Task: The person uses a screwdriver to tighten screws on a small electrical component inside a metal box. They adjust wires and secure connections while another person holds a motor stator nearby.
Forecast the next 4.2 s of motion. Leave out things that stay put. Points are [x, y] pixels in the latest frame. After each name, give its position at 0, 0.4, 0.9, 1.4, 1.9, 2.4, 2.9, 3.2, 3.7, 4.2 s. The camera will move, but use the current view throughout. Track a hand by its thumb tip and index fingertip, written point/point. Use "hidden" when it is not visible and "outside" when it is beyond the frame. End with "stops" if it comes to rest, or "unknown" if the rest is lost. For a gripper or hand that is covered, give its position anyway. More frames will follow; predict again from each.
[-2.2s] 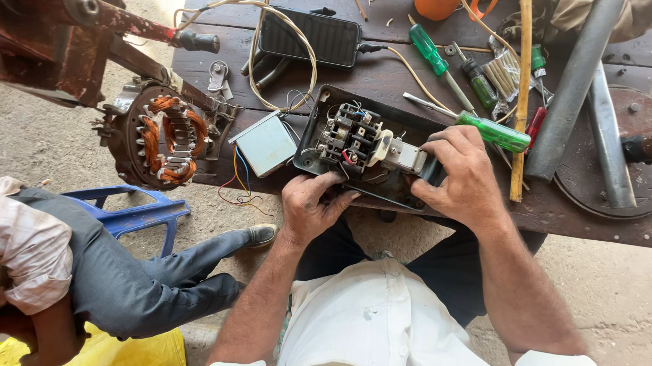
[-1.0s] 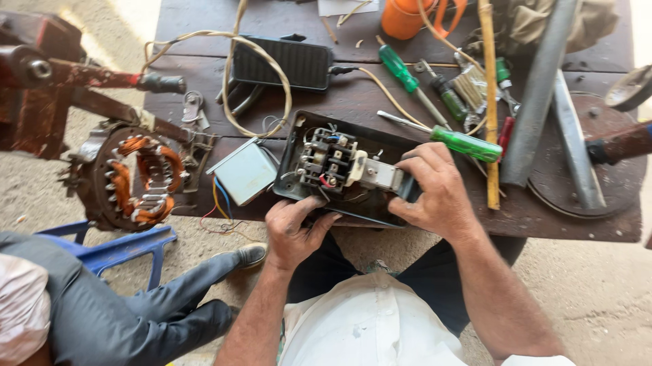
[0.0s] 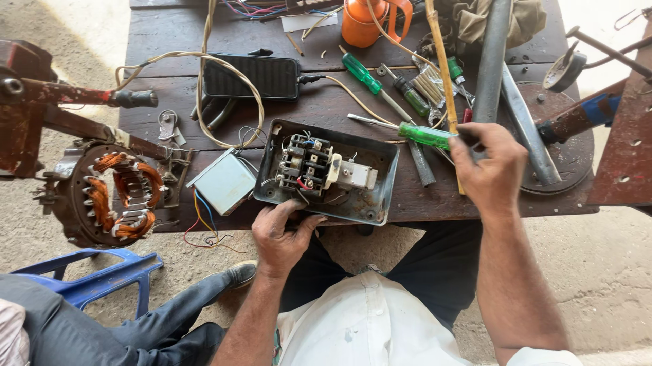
metal box with electrical contactor: [328, 173] [329, 171] [327, 168] [337, 163] [331, 161] [322, 164] [320, 169] [316, 173] [323, 169] [325, 170]
large green-handled screwdriver: [410, 131] [410, 131] [410, 131] [410, 131] [413, 109] [418, 134] [317, 166] [298, 146] [357, 147] [372, 156]
small green screwdriver with black collar: [407, 91] [409, 91] [408, 66] [396, 95] [386, 106] stops
left hand: [324, 215]/[307, 204] [326, 216]/[307, 207] [324, 214]/[307, 206] [324, 196]/[317, 199] [322, 199]/[311, 195] [311, 199]/[292, 196] [307, 199]/[299, 199] [302, 202]/[295, 202] [305, 206]/[292, 198] [317, 209]/[291, 201]
right hand: [456, 136]/[462, 129] [410, 109]/[423, 94] [428, 88]/[433, 77] [417, 109]/[427, 84] [431, 126]/[449, 102] [481, 157]/[463, 128] [401, 129]/[343, 134] [351, 111]/[315, 117] [492, 167]/[422, 117] [512, 185]/[436, 130]

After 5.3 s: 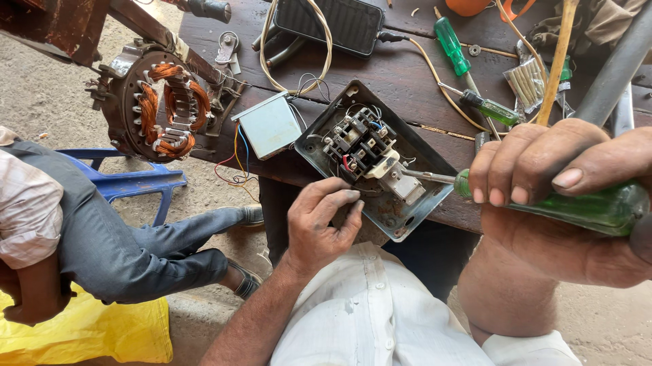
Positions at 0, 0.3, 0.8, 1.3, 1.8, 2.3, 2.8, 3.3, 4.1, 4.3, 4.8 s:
metal box with electrical contactor: [375, 160] [372, 159] [365, 152] [361, 147] [360, 146] [359, 145] [356, 151] [365, 158] [376, 184] [379, 195] [368, 147]
large green-handled screwdriver: [504, 193] [494, 193] [427, 146] [412, 127] [389, 128] [390, 127] [371, 120] [376, 109] [352, 137] [361, 147] [366, 157]
left hand: [359, 203]/[354, 195] [366, 203]/[359, 190] [357, 180]/[347, 155] [358, 173]/[349, 153] [358, 179]/[355, 163] [356, 177]/[307, 133] [358, 179]/[317, 138] [357, 179]/[322, 142] stops
right hand: outside/[570, 186] [648, 219]/[546, 180] [573, 162]/[457, 118] [532, 117]/[436, 97] [466, 111]/[399, 106] [437, 111]/[386, 130] [411, 100]/[373, 110] [438, 50]/[377, 101] [388, 90]/[338, 134] [412, 105]/[346, 144] [443, 229]/[404, 207]

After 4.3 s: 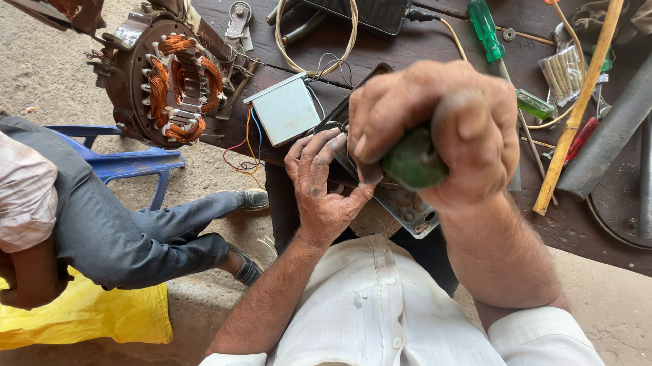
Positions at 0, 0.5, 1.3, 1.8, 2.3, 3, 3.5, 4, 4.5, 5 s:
metal box with electrical contactor: [399, 195] [392, 144] [409, 156] [410, 176] [422, 179] [414, 165] [409, 158] [401, 168] [408, 174] [417, 178]
large green-handled screwdriver: [413, 160] [417, 169] [543, 231] [511, 253] hidden hidden [548, 220] [428, 140] [407, 158] [503, 138]
left hand: [379, 181]/[345, 138] [380, 180]/[343, 139] [381, 202]/[358, 168] [370, 215]/[361, 173] [373, 214]/[364, 171] [375, 202]/[363, 166] [373, 197]/[362, 153] [367, 145]/[377, 126] [402, 151]/[408, 130] [420, 159]/[429, 142]
right hand: [494, 123]/[392, 152] [514, 265]/[454, 228] [588, 354]/[585, 323] [467, 252]/[483, 212] [480, 261]/[499, 232] [469, 225]/[481, 205] [640, 268]/outside [539, 97]/[495, 68] [453, 136]/[439, 94] [526, 154]/[519, 85]

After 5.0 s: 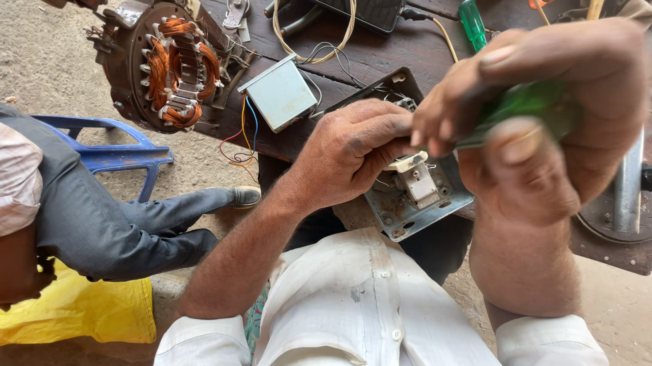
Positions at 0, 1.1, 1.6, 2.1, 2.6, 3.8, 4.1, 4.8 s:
metal box with electrical contactor: [410, 166] [399, 157] [398, 155] [398, 156] [406, 156] [414, 170] [413, 168] [408, 153]
large green-handled screwdriver: [499, 114] [465, 94] [461, 91] [453, 83] [496, 98] [519, 217] [538, 179] [469, 100]
left hand: [413, 147]/[422, 130] [376, 177]/[362, 158] [375, 177]/[362, 149] [373, 178]/[362, 151] [368, 168]/[363, 142] [417, 110]/[417, 107] [415, 97]/[418, 98] [348, 151]/[342, 144]
right hand: [522, 129]/[517, 60] [584, 34]/[531, 37] [565, 26]/[520, 33] [553, 2]/[502, 26] [635, 46]/[565, 44] [498, 207]/[483, 194] [514, 164]/[532, 147] [458, 107]/[462, 89]

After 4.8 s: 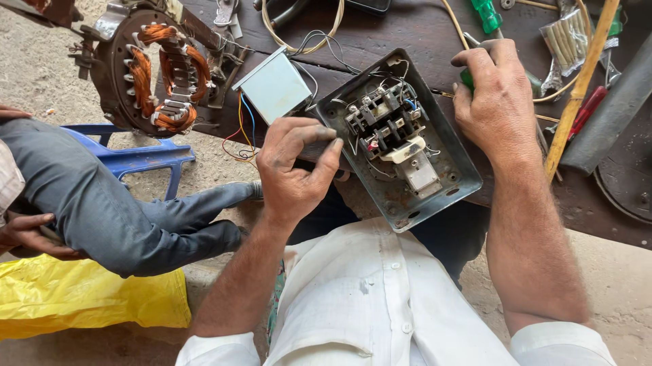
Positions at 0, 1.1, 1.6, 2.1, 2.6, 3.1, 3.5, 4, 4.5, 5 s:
large green-handled screwdriver: [469, 77] [480, 61] [551, 178] [491, 205] [474, 205] [458, 222] [431, 216] [390, 264] [442, 233] [461, 214]
left hand: [335, 143]/[329, 136] [389, 189]/[378, 168] [387, 187]/[378, 175] [385, 184]/[380, 172] [387, 184]/[382, 173] [387, 184]/[383, 172] [389, 186]/[383, 175] [387, 190]/[382, 178] [387, 186]/[384, 172] [391, 183]/[384, 172]
right hand: [458, 86]/[460, 65] [470, 63]/[486, 33] [642, 175]/[616, 106] [618, 253]/[520, 175] [593, 250]/[486, 180] [534, 242]/[466, 208] [516, 289]/[498, 215] [365, 343]/[375, 270] [452, 256]/[457, 204] [533, 261]/[500, 191]

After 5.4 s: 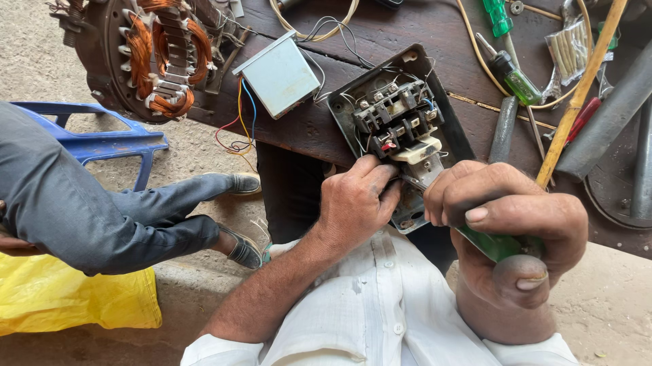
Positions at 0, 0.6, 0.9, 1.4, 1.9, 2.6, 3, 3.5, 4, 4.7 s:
large green-handled screwdriver: [474, 234] [484, 253] [490, 235] [489, 222] [486, 224] [500, 224] [494, 229] [531, 244] [444, 152] hidden
left hand: [399, 186]/[392, 175] [397, 184]/[391, 172] [397, 185]/[390, 174] [398, 192]/[392, 182] [393, 196]/[386, 173] [389, 188]/[387, 179] [353, 169]/[351, 159] [343, 160]/[344, 152] [381, 164]/[383, 153] [386, 176]/[386, 161]
right hand: [534, 276]/[493, 209] [521, 272]/[464, 233] [593, 218]/[477, 213] [590, 234]/[496, 205] [554, 273]/[518, 206] [625, 219]/[510, 198] [564, 272]/[492, 214] outside/[593, 271] [401, 167]/[391, 141] [411, 184]/[402, 163]

